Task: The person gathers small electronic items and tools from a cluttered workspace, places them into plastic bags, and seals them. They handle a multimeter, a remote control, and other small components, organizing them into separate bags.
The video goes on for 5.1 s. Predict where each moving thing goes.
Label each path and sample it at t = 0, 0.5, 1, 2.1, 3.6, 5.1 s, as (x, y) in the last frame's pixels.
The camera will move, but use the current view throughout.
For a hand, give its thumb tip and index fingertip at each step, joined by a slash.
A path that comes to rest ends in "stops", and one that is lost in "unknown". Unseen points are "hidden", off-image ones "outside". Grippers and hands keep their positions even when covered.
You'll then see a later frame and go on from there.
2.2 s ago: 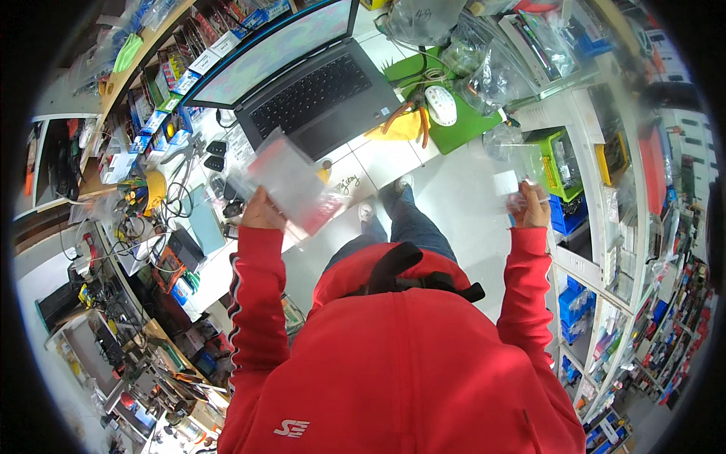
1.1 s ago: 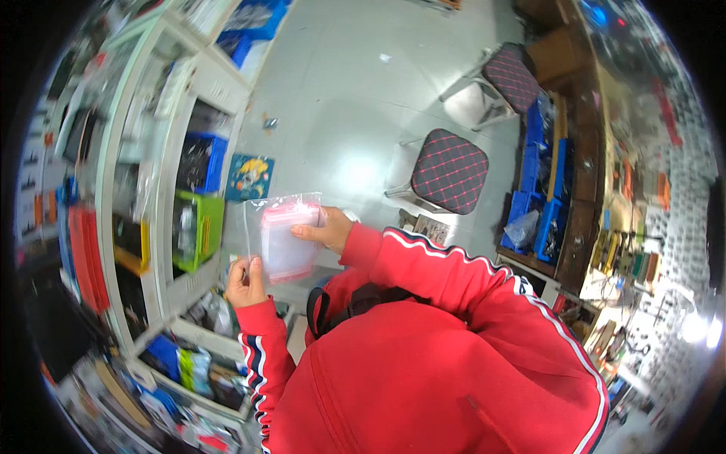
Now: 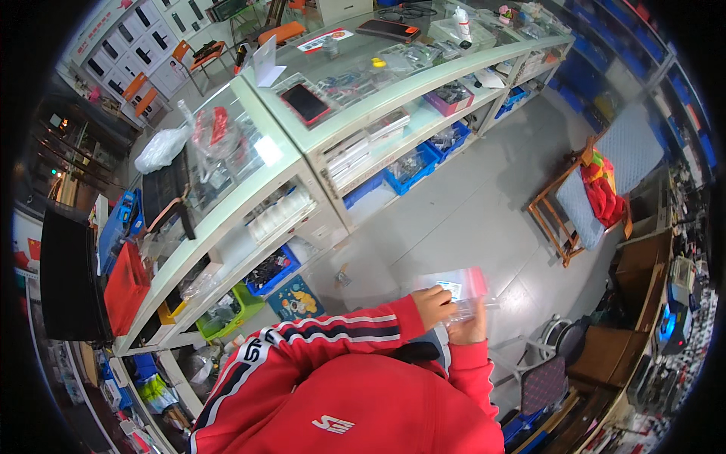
pack of red-striped zip bags: (456, 286) (462, 186) (412, 81) (357, 92) (382, 73) (389, 76)
clear zip bag with white label: (472, 306) (485, 207) (461, 83) (413, 52) stops
left hand: (442, 312)/(448, 310) (466, 211)/(468, 203) (401, 86)/(400, 85) (350, 99)/(351, 99) (385, 76)/(381, 77) (398, 77)/(394, 75)
right hand: (484, 299)/(468, 287) (493, 193)/(477, 194) (467, 79)/(455, 84) (395, 85)/(384, 68) (409, 58)/(398, 58) (401, 81)/(400, 87)

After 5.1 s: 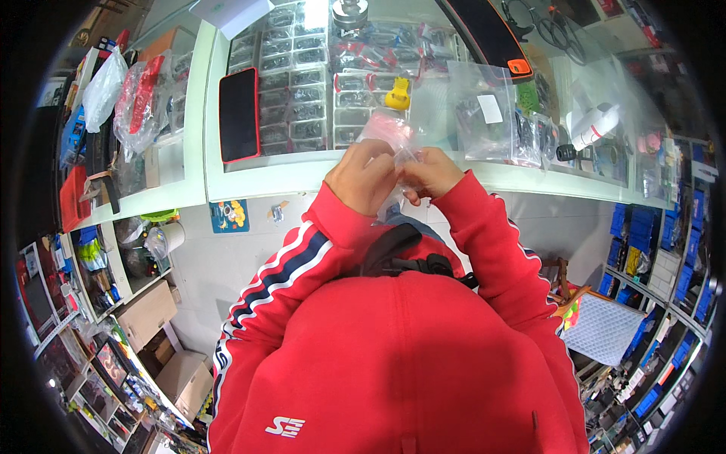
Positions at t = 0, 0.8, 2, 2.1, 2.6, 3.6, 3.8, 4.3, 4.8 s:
pack of red-striped zip bags: (388, 148) (393, 148) (349, 174) (352, 177) (357, 183) (292, 143) (290, 106) (478, 202) (490, 349)
clear zip bag with white label: (482, 110) (482, 110) (482, 110) (482, 110) (482, 110) (468, 92) (469, 95) (531, 264) hidden
left hand: (392, 170)/(384, 166) (394, 170)/(389, 169) (345, 164)/(349, 152) (358, 170)/(363, 158) (388, 181)/(399, 174) (266, 147)/(261, 148) (263, 117)/(261, 122) (489, 279)/(498, 284) (499, 403)/(516, 391)
right hand: (400, 166)/(394, 170) (410, 161)/(399, 152) (400, 165)/(400, 160) (393, 174)/(397, 168) (424, 187)/(429, 182) (481, 100)/(511, 84) (481, 97)/(495, 88) (544, 270)/(536, 248) (497, 402)/(503, 395)

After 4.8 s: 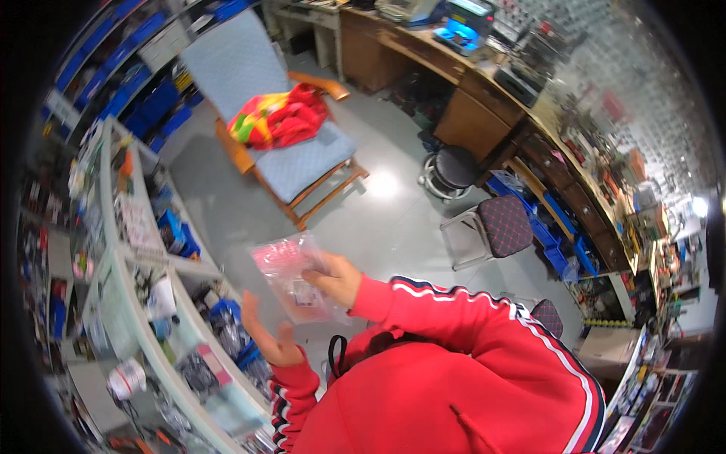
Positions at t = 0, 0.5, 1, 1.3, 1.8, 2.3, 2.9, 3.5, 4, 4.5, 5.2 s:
pack of red-striped zip bags: (295, 276) (406, 191) (345, 124) (364, 108) (428, 124) (483, 108) hidden hidden hidden hidden hidden
wooden drawer: (490, 100) (490, 100) (490, 100) (484, 106) (479, 110) (474, 120) hidden hidden hidden hidden hidden
left hand: (281, 320)/(256, 299) (411, 162)/(410, 152) (354, 111)/(345, 107) (372, 101)/(357, 99) (439, 94)/(433, 94) (443, 89)/(428, 92) (392, 267)/(376, 280) (425, 337)/(425, 338) (411, 385)/(410, 384) (222, 446)/outside (198, 448)/(185, 450)
right hand: (303, 274)/(295, 260) (429, 153)/(427, 151) (483, 115)/(489, 110) (481, 117)/(487, 113) (470, 113)/(466, 117) (487, 124)/(484, 123) (480, 94)/(480, 101) (361, 172)/(359, 176) (195, 301)/(190, 305) (170, 380)/(165, 384) (122, 341)/(118, 339)

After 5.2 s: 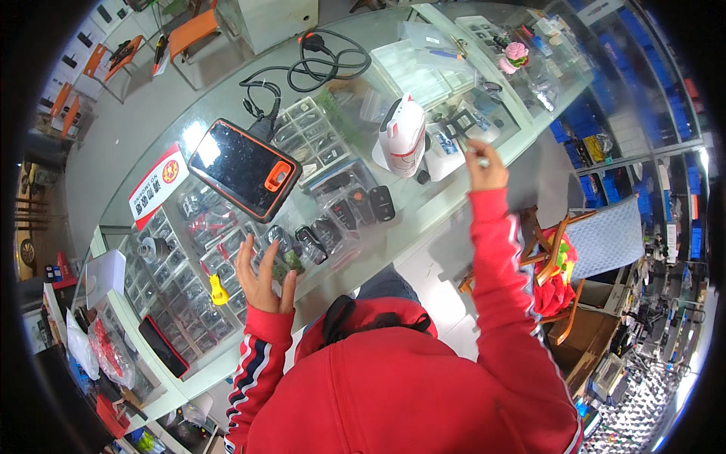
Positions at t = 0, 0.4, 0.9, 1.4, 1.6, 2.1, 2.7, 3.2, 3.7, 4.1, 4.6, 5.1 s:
small zip bag with black key part: (377, 108) (376, 109) (448, 84) (296, 215) (317, 212) stops
large clear zip bag: (437, 48) (437, 48) (437, 48) (437, 48) (437, 48) (437, 48) (441, 46) (477, 12) (118, 190) (139, 304) (344, 183) (228, 349)
small clear zip bag: hidden hidden hidden hidden hidden hidden hidden (442, 10) (442, 10) (412, 29) (415, 169) hidden
left hand: (289, 274)/(275, 246) (295, 255)/(282, 228) (358, 183)/(344, 159) (298, 231)/(279, 212) (283, 250)/(260, 231) (299, 222)/(285, 193) (332, 205)/(320, 179) (379, 165)/(362, 124) (148, 164)/(151, 153) (149, 314)/(149, 306) (347, 230)/(343, 205) (251, 370)/(237, 363)
right hand: (463, 155)/(464, 143) (389, 120)/(389, 102) (450, 79)/(439, 82) (481, 98)/(478, 83) (490, 92)/(489, 74) (483, 103)/(490, 93) (471, 76)/(483, 66) (497, 21)/(481, 10) (421, 23)/(422, 11) (413, 39)/(416, 34) (410, 178)/(390, 143) (447, 62)/(448, 52)

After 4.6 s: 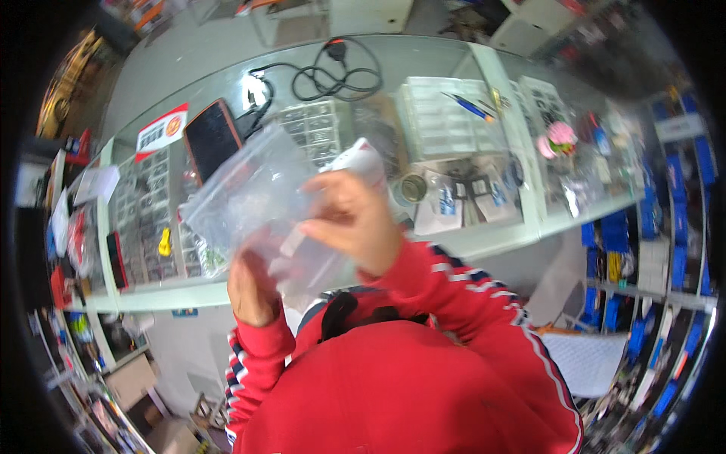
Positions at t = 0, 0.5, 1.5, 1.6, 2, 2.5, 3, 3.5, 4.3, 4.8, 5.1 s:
large clear zip bag: (267, 210) (158, 290) (213, 382) (215, 388) outside outside outside outside outside outside outside
blue screwdriver with yellow cap: (472, 108) (473, 108) (506, 100) (486, 99) (197, 385) (142, 417) outside outside outside hidden hidden
left hand: (234, 255)/(256, 229) (157, 315)/(152, 305) (236, 402)/(225, 396) (238, 406)/(227, 401) outside outside (305, 445)/(308, 444) outside (191, 447)/(193, 448) (171, 451)/(175, 450) (172, 450)/(176, 449)
right hand: (313, 234)/(312, 191) (474, 118)/(481, 108) (501, 115)/(489, 96) (494, 122)/(480, 101) (197, 400)/(189, 393) (142, 426)/(137, 421) outside outside outside/(138, 452) outside outside

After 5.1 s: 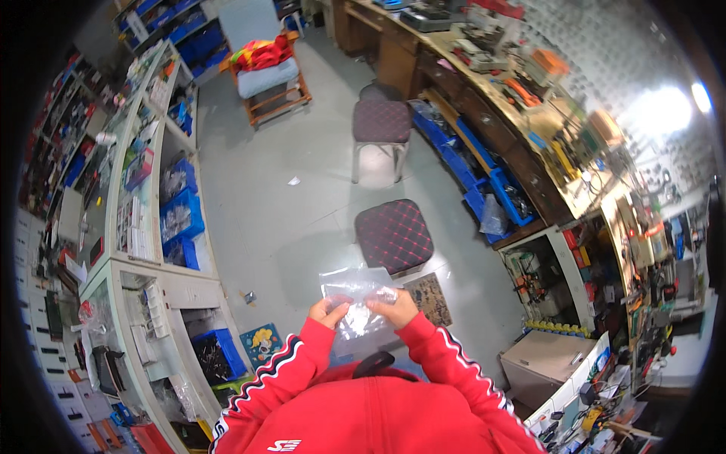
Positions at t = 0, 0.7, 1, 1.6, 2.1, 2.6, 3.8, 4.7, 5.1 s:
wooden drawer: hidden (399, 35) (399, 35) (399, 35) (399, 47) (386, 50) hidden hidden hidden
large clear zip bag: (358, 301) (297, 126) (280, 89) (291, 40) (322, 31) (393, 43) hidden hidden hidden
left hand: (347, 304)/(349, 298) (281, 132)/(283, 132) (265, 93)/(266, 92) (278, 38)/(279, 38) (311, 27)/(312, 29) (386, 42)/(385, 43) (303, 146)/(306, 149) (346, 191)/(349, 190) (360, 195)/(359, 192)
right hand: (372, 302)/(369, 294) (305, 115)/(306, 118) (330, 60)/(330, 62) (389, 49)/(398, 46) (392, 57)/(398, 56) (376, 59)/(380, 61) (379, 60)/(381, 56) (196, 164)/(198, 161) (102, 262)/(96, 247)

